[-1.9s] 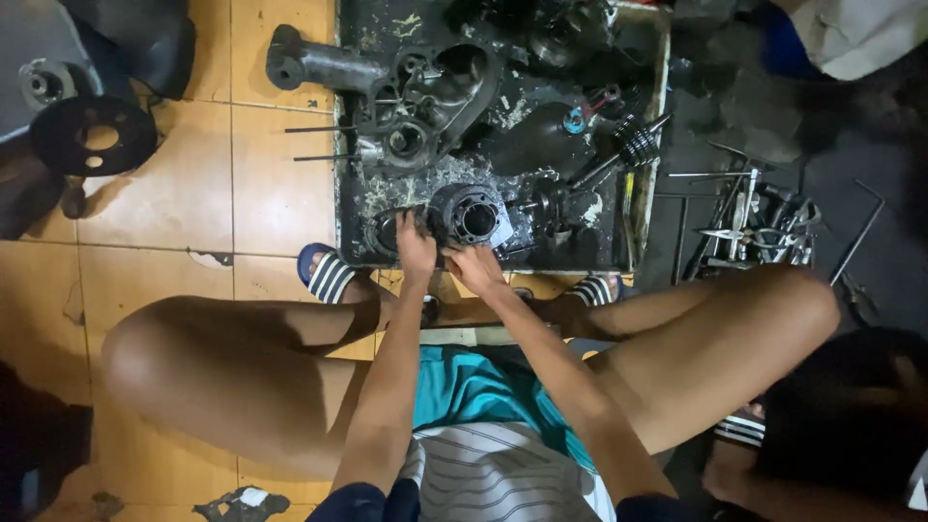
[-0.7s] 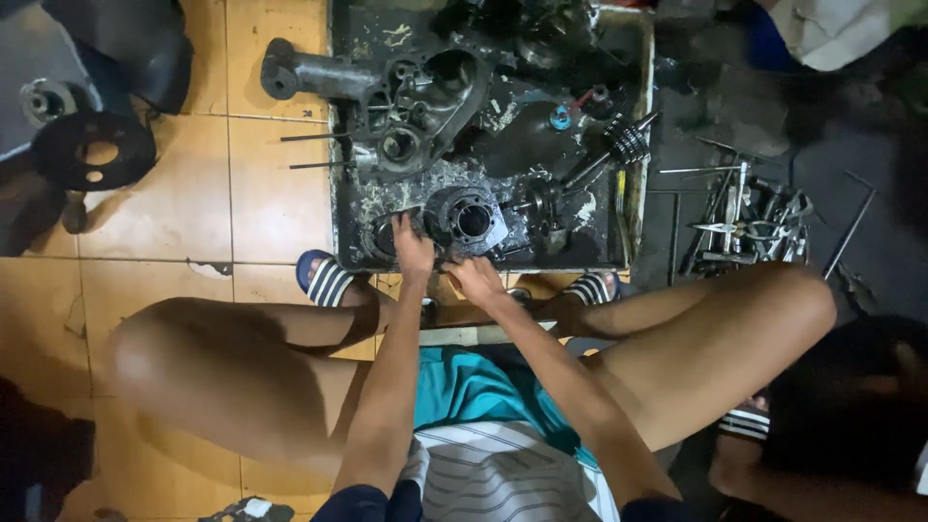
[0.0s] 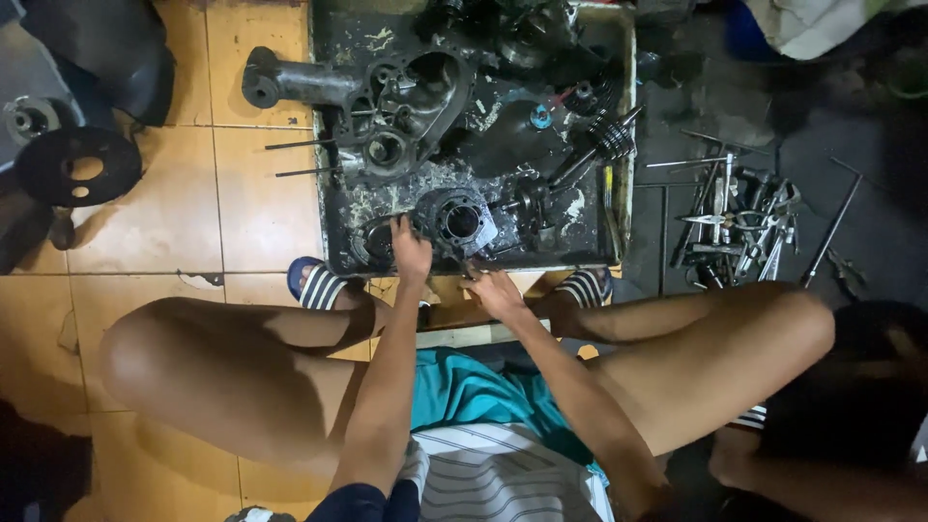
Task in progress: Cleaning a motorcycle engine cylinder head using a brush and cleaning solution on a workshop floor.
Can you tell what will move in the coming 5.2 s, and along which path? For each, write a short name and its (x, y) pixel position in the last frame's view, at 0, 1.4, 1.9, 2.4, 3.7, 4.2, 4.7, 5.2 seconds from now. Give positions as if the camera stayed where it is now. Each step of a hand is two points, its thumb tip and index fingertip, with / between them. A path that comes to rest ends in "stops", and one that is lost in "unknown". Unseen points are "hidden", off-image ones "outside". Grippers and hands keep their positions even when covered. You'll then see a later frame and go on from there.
small orange-handled brush: (471, 271) (495, 264) (494, 254) (498, 251) (515, 248) (482, 264) (484, 266) (496, 271)
left hand: (418, 233)/(404, 215) (422, 230)/(411, 215) (441, 238)/(438, 239) (471, 283)/(453, 277) (470, 289)/(453, 290) (458, 275)/(443, 279) (445, 251)/(432, 249) (441, 250)/(429, 243)
right hand: (472, 292)/(461, 288) (489, 280)/(480, 276) (492, 273)/(486, 265) (494, 266)/(491, 256) (506, 255)/(514, 249) (481, 278)/(480, 274) (483, 282)/(477, 278) (490, 294)/(487, 293)

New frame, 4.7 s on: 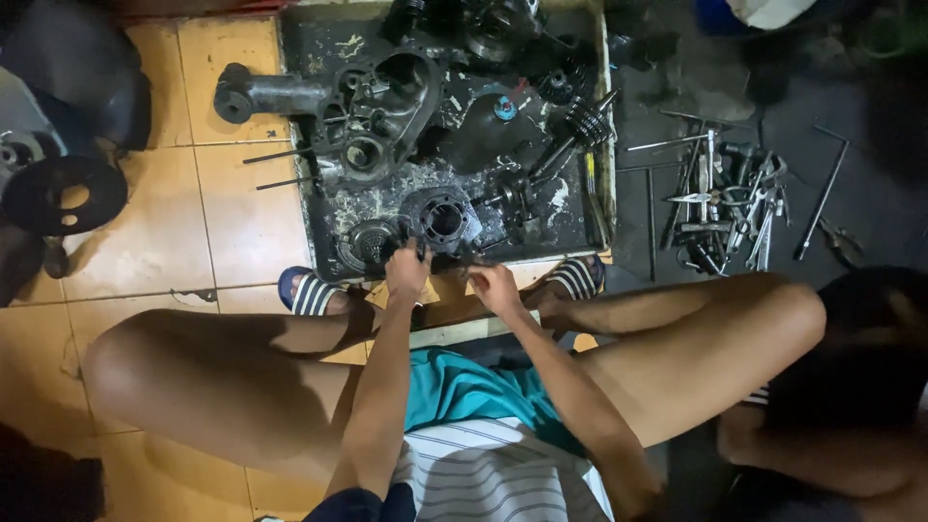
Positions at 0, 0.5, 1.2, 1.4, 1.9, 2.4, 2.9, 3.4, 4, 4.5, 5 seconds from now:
small orange-handled brush: (470, 262) (482, 267) (474, 268) (497, 255) (505, 259) (513, 262) (515, 264) (512, 254) (517, 254) (500, 230) (480, 220)
right hand: (470, 279)/(463, 275) (478, 290)/(475, 289) (475, 286)/(469, 286) (493, 260)/(498, 248) (499, 260)/(504, 255) (502, 259)/(507, 260) (501, 260)/(507, 262) (493, 251)/(498, 248) (505, 251)/(509, 253) (482, 225)/(490, 225) (465, 221)/(473, 217)

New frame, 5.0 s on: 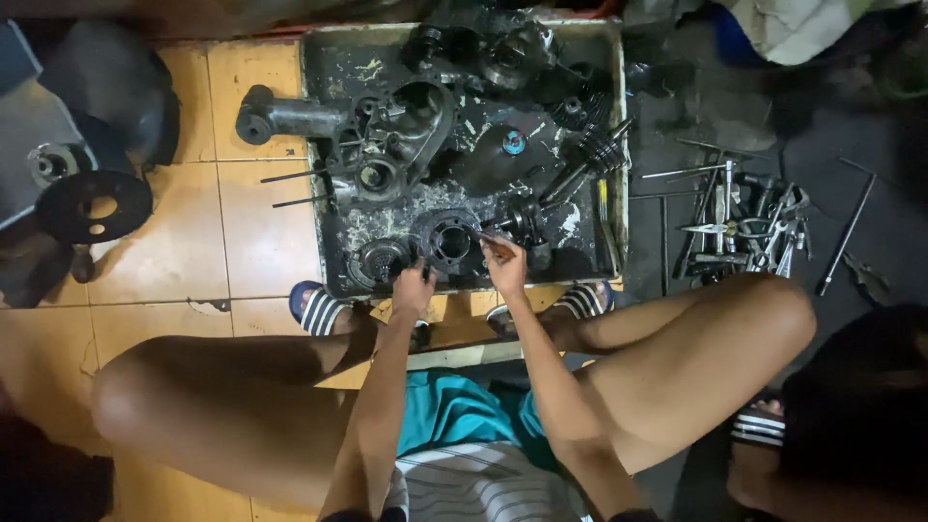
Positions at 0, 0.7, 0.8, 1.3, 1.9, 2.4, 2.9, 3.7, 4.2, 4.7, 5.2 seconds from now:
small orange-handled brush: (492, 244) (474, 221) (468, 220) (449, 217) (440, 242) (445, 280) (440, 274) (445, 281) (456, 281) (456, 276) (471, 283)
left hand: (434, 274)/(427, 269) (437, 266)/(427, 257) (438, 266)/(428, 254) (434, 263)/(425, 257) (423, 270)/(419, 271) (413, 275)/(407, 266) (413, 275)/(401, 261) (415, 273)/(399, 256) (420, 273)/(404, 255) stops
right hand: (477, 244)/(485, 241) (464, 218)/(470, 216) (453, 218)/(458, 213) (439, 223)/(445, 214) (432, 245)/(429, 238) (445, 287)/(440, 287) (440, 278)/(436, 275) (449, 283)/(443, 280) (449, 295)/(443, 291) (449, 292)/(445, 289) (465, 298)/(460, 293)

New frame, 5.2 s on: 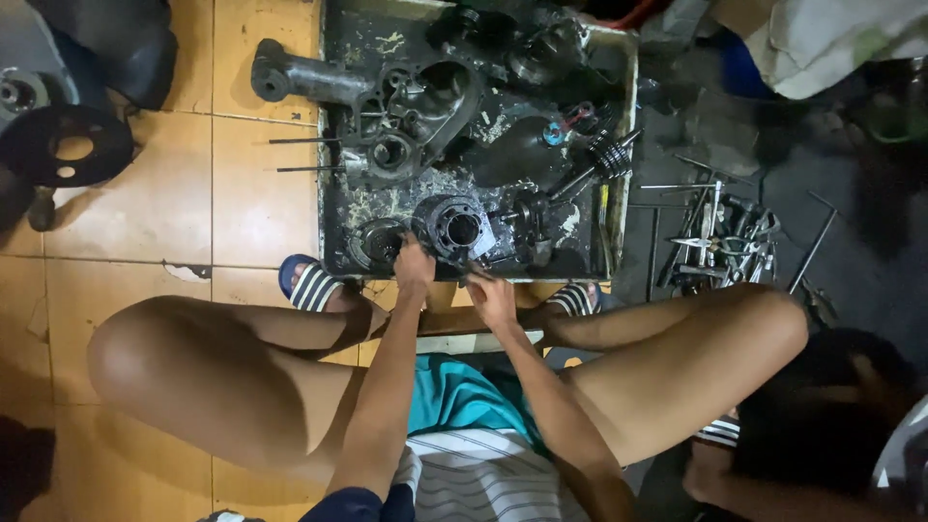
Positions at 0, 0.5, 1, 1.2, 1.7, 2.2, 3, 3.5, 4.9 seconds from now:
small orange-handled brush: (476, 270) (484, 259) (506, 251) (489, 266) (506, 267) (472, 282) (523, 242) (515, 233) (509, 213)
left hand: (423, 256)/(412, 239) (423, 251)/(415, 237) (426, 257)/(416, 242) (427, 256)/(416, 240) (427, 256)/(417, 240) (428, 258)/(416, 238) (476, 249)/(449, 219) (485, 237)/(456, 209) (480, 243)/(456, 211)
right hand: (469, 284)/(464, 279) (480, 276)/(479, 266) (500, 264)/(504, 256) (486, 285)/(484, 269) (500, 270)/(503, 264) (469, 296)/(467, 280) (510, 243)/(519, 239) (529, 230)/(524, 234) (494, 208)/(501, 212)

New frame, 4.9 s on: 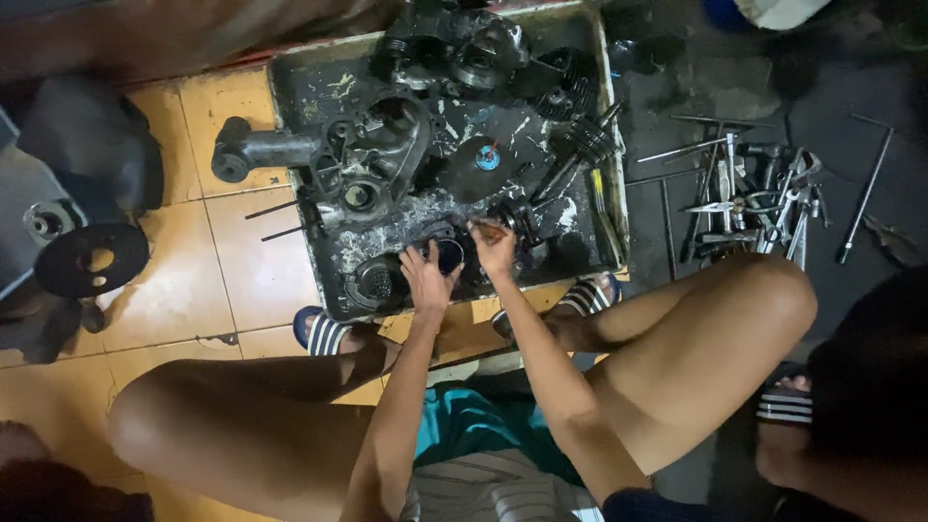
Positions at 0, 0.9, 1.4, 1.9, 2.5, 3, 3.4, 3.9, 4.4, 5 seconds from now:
small orange-handled brush: (487, 229) (495, 228) (493, 236) (501, 236) (506, 241) (510, 243) (509, 243) (518, 236) (513, 235) (510, 240)
right hand: (470, 228)/(479, 230) (474, 227)/(490, 227) (479, 238)/(502, 234) (491, 240)/(497, 240) (495, 242)/(508, 246) (497, 247)/(509, 249) (503, 248)/(512, 249) (498, 243)/(511, 244) (495, 236)/(505, 239) (494, 242)/(499, 249)

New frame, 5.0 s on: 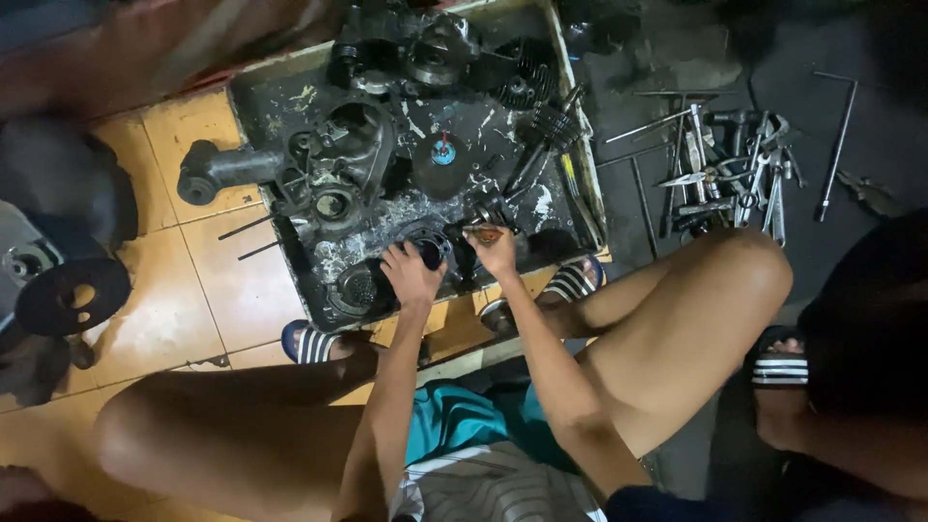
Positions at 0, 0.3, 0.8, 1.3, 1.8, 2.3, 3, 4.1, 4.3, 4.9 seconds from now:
small orange-handled brush: (483, 232) (481, 234) (480, 236) (480, 238) (483, 241) (495, 234) (453, 252) (460, 241) (466, 238) (453, 254)
left hand: (447, 267)/(406, 244) (447, 257)/(405, 241) (444, 256)/(403, 237) (430, 237)/(419, 258) (426, 237)/(424, 263) (424, 243)/(420, 269) (421, 265)/(407, 291) (424, 271)/(408, 281) (431, 266)/(417, 273) (423, 283)/(416, 283)
right hand: (468, 236)/(473, 242) (462, 235)/(468, 237) (465, 238)/(473, 238) (466, 241)/(474, 239) (463, 235)/(470, 243) (484, 219)/(484, 238) (440, 265)/(452, 259) (439, 251)/(452, 243) (447, 247)/(461, 238) (433, 261)/(454, 245)

